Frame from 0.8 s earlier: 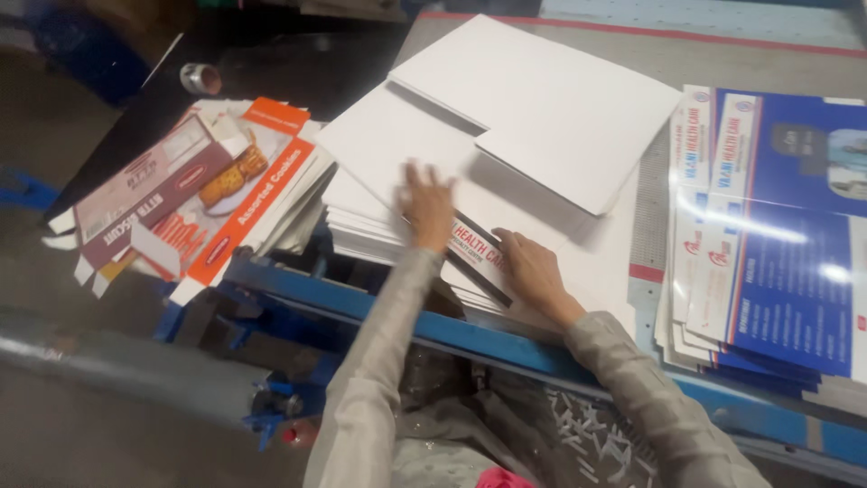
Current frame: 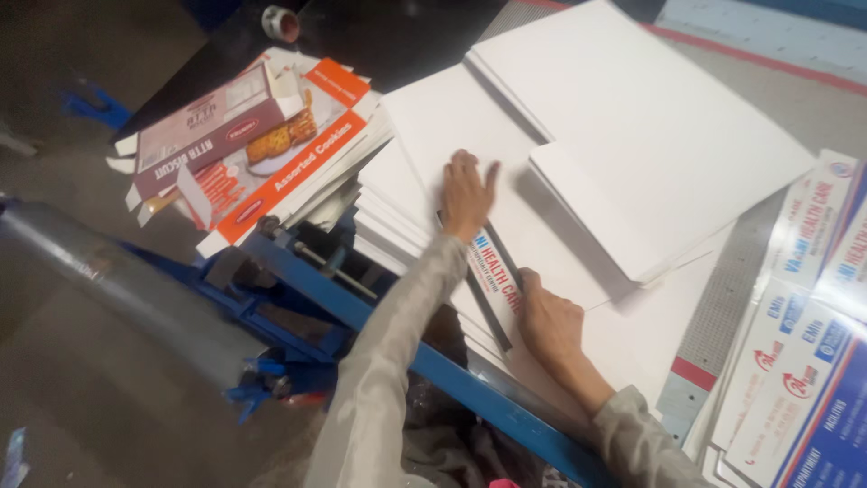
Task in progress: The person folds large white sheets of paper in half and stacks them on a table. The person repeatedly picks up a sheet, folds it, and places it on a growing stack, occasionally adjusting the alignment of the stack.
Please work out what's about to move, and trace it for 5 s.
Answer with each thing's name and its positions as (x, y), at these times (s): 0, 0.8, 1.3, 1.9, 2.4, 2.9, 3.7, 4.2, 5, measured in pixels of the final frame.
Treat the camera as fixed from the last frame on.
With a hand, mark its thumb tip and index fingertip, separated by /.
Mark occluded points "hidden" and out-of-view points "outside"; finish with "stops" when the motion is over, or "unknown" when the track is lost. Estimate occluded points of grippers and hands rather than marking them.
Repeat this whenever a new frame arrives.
white folder sheet with printed flap: (518, 206) (515, 214) (505, 211) (551, 219) (553, 229) (547, 225) (540, 213) (545, 207) (544, 202)
left hand: (499, 160)/(477, 157) (474, 188)/(460, 180) (452, 152)/(459, 172) (461, 145)/(451, 136) (470, 324)/(483, 304) (462, 319)/(471, 305) (477, 305)/(457, 314) (477, 294)/(471, 297) (481, 290)/(483, 289)
right hand: (528, 292)/(527, 269) (515, 292)/(517, 270) (508, 308)/(515, 282) (502, 336)/(492, 324) (498, 335)/(489, 312) (489, 329)/(484, 314) (484, 302)/(481, 303) (486, 298)/(497, 289) (494, 293)/(501, 286)

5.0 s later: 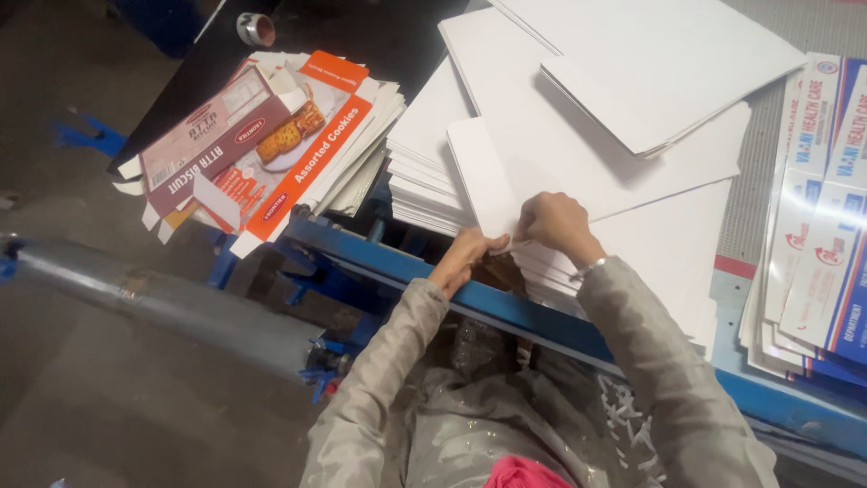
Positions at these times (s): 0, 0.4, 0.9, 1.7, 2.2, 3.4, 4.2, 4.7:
white folder sheet with printed flap: (553, 146) (556, 151) (564, 150) (571, 165) (501, 197) hidden hidden hidden
bundle of white sheets with folded flaps: (637, 52) (637, 52) (637, 52) (618, 54) (577, 117) (575, 168) (579, 170) (576, 163)
left hand: (507, 240)/(506, 241) (510, 250)/(505, 248) (503, 216)/(507, 239) (516, 224)/(533, 198) (540, 232)/(550, 225) (582, 270)/(569, 226) (630, 319)/(631, 252) (618, 311)/(622, 260)
right hand: (520, 239)/(525, 232) (520, 246)/(528, 232) (523, 252)/(518, 235) (673, 179)/(671, 139) (598, 234)/(600, 227) (731, 289)/(725, 253) (677, 317)/(672, 271) (671, 323)/(666, 275)

